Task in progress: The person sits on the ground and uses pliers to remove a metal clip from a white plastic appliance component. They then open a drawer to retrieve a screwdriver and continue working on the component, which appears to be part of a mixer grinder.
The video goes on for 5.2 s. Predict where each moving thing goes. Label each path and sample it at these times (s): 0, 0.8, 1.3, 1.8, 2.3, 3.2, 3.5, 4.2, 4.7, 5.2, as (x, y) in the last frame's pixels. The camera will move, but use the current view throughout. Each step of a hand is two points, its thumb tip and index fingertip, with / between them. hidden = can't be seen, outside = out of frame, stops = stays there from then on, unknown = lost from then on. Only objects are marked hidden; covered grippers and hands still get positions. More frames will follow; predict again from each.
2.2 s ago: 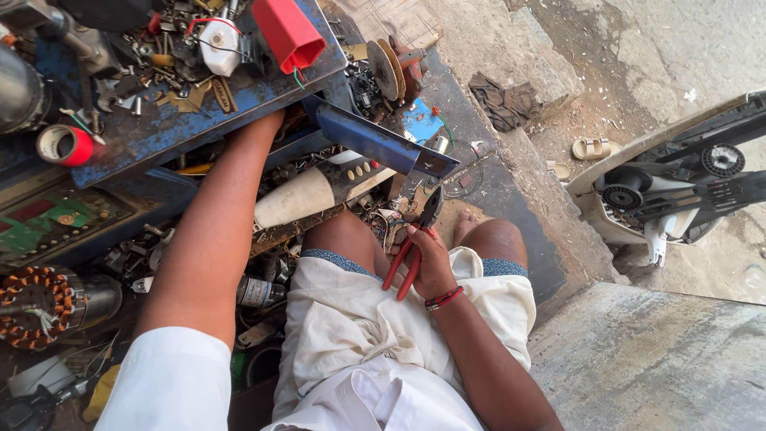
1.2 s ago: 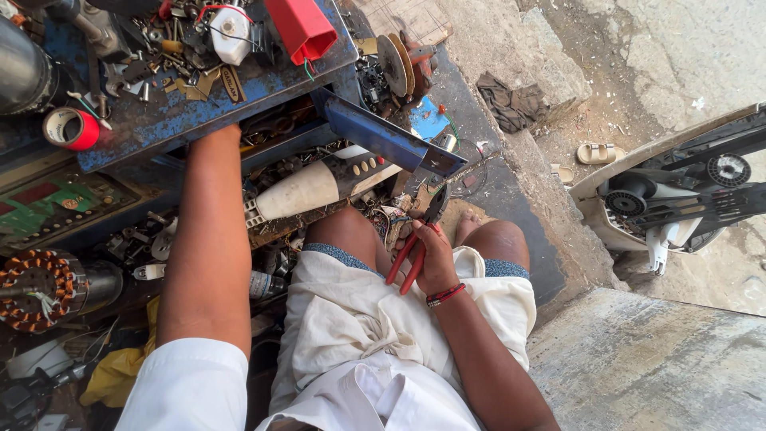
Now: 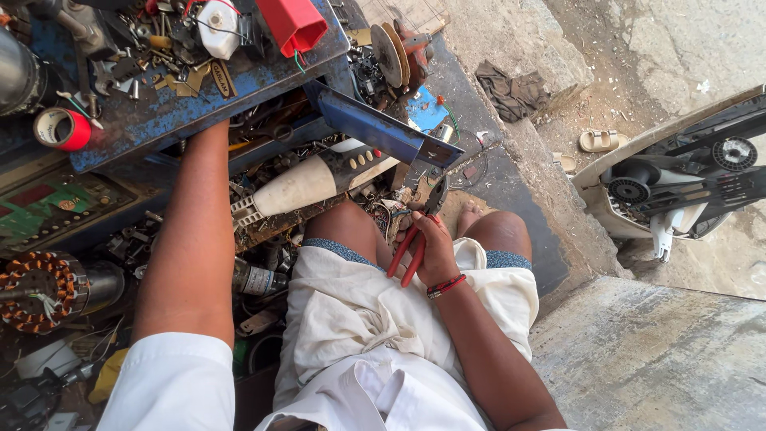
red-handled pliers: (421, 224) (423, 223) (423, 224) (420, 223) (420, 225) (416, 230) (418, 229) (421, 231) (456, 211) (417, 241)
blue metal cabinet door: (387, 131) (387, 131) (387, 131) (387, 131) (387, 131) (387, 131) (387, 131) (387, 131) (387, 131) (342, 162)
left hand: (229, 65)/(214, 54) (184, 95)/(167, 94) (194, 69)/(176, 64) (222, 68)/(206, 55) (266, 83)/(248, 59) (280, 170)/(267, 149) (282, 122)/(268, 116) (298, 111)/(278, 94) (276, 136)/(261, 131) (291, 230)/(303, 231)
right hand: (417, 212)/(410, 202) (419, 214)/(413, 205) (420, 215)/(413, 206) (417, 216)/(410, 207) (415, 214)/(410, 207) (410, 216)/(406, 215) (412, 215)/(408, 211) (415, 213)/(411, 209) (452, 206)/(452, 169) (411, 249)/(401, 234)

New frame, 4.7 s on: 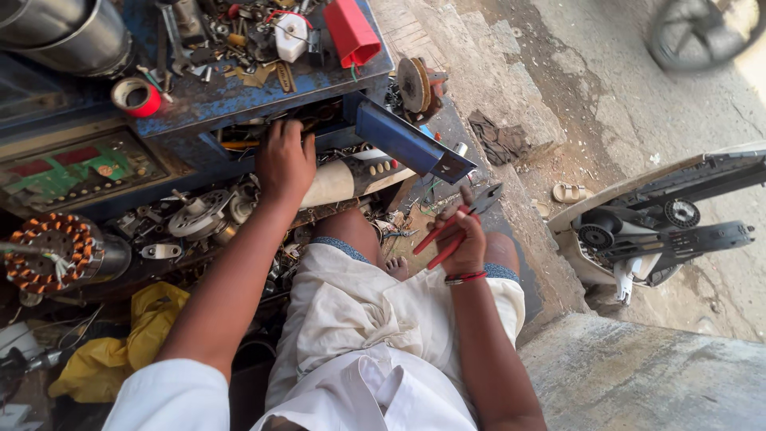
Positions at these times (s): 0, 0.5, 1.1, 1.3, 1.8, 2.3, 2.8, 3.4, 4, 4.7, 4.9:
red-handled pliers: (461, 220) (426, 243) (352, 235) (344, 252) (310, 277) (326, 245) (309, 217) (309, 219) (303, 209) (300, 201) (296, 200)
blue metal cabinet door: (413, 141) (371, 163) (273, 137) stops
left hand: (313, 134)/(300, 128) (308, 223)/(317, 227) (283, 242)/(290, 233) (294, 244)/(305, 227) (282, 248)/(298, 249) (242, 231)/(259, 226) (241, 211)/(262, 214) (302, 225)/(317, 224) (299, 214)/(316, 214) (290, 205)/(311, 201) (285, 205)/(310, 200)
right hand: (458, 214)/(459, 184) (419, 249)/(411, 236) (341, 243)/(330, 223) (338, 269)/(326, 255) (314, 300)/(306, 272) (330, 255)/(322, 248) (319, 222)/(321, 220) (313, 221)/(317, 218) (306, 207)/(315, 210) (302, 196)/(312, 195) (296, 196)/(310, 194)

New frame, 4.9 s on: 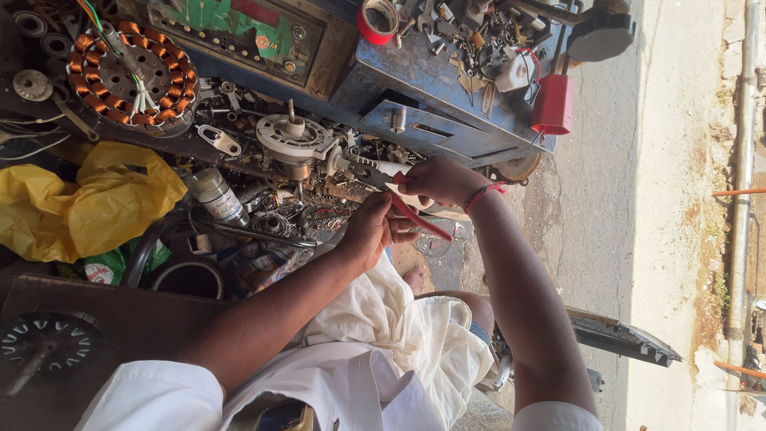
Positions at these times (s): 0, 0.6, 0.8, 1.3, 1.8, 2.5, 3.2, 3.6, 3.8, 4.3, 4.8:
right hand: (400, 187)/(402, 189) (419, 200)/(406, 195) (422, 203)/(400, 201) (419, 194)/(399, 214) (413, 197)/(400, 213) (412, 199)/(422, 203) (411, 190)/(419, 195) (410, 189)/(417, 191) (409, 187)/(416, 188) (409, 204)/(414, 179) (425, 209)/(420, 169)

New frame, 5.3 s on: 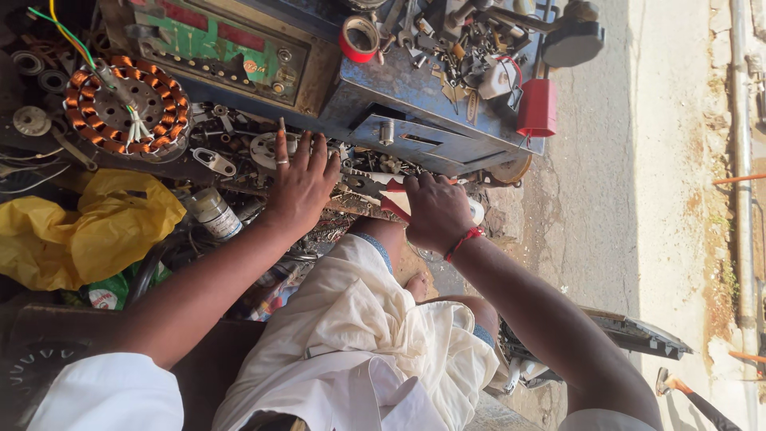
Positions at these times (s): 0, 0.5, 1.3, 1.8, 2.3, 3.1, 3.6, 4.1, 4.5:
left hand: (329, 181)/(335, 150) (331, 178)/(331, 171) stops
right hand: (418, 218)/(411, 185) (419, 208)/(411, 181) (419, 203)/(410, 171) (419, 201)/(410, 174) (417, 181)/(407, 160) (415, 206)/(407, 167) (414, 212)/(409, 171) (414, 209)/(412, 176) (413, 195)/(406, 164)

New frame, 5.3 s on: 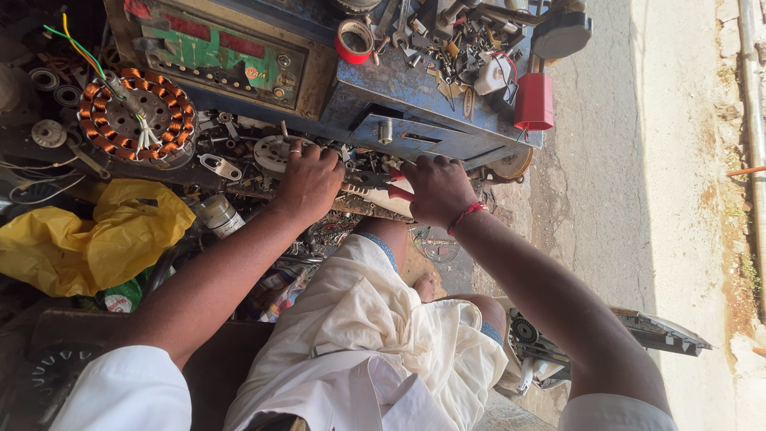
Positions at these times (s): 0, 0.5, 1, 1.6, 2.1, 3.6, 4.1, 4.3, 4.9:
red-handled pliers: (393, 183) (395, 190) (402, 202) (364, 236) (370, 225) (352, 224) (348, 220) (347, 218) (337, 216)
left hand: (338, 181)/(335, 173) (338, 180)/(335, 172) (347, 194)/(341, 165) (355, 238)/(365, 249) (358, 228)/(371, 237) (344, 227)/(358, 234) (334, 213)/(358, 221) (342, 212)/(355, 221) (330, 206)/(345, 222)
right hand: (414, 197)/(406, 171) (402, 202)/(405, 189) (403, 231)/(419, 207) (378, 254)/(371, 245) (385, 239)/(379, 228) (340, 242)/(353, 224) (330, 252)/(349, 229) (327, 253)/(348, 225) (346, 250)/(349, 230)

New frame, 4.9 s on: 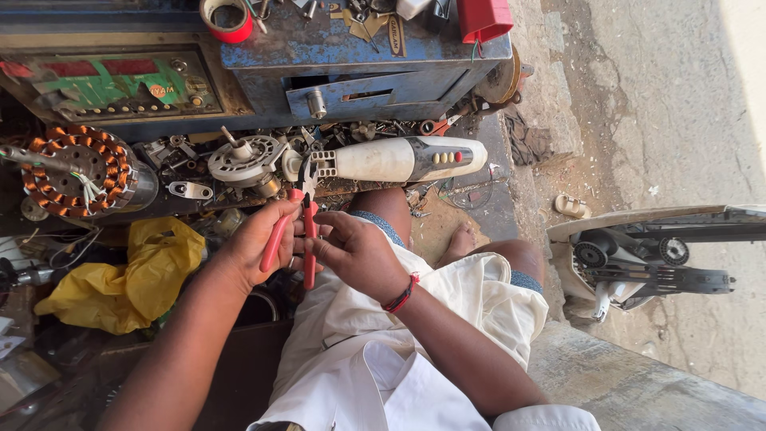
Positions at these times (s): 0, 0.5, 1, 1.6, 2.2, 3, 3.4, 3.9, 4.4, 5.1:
red-handled pliers: (299, 210) (302, 208) (304, 209) (308, 206) (308, 207) (310, 206) (313, 210) (317, 211) (337, 200) (357, 163)
left hand: (292, 200)/(317, 211) (293, 198)/(318, 212) (298, 198)/(318, 207) (301, 200)/(314, 207) (307, 197)/(317, 207) (295, 183)/(297, 154) (291, 177)/(296, 156) (290, 174)/(295, 155) (303, 178)/(302, 158) (306, 177)/(303, 158)
right hand: (310, 244)/(315, 220) (334, 230)/(330, 219) (326, 241)/(320, 236) (292, 258)/(296, 253) (276, 260)/(306, 235) (281, 269)/(323, 244) (290, 276)/(333, 241) (301, 280)/(343, 234) (342, 256)/(356, 226) (398, 186)/(380, 166)

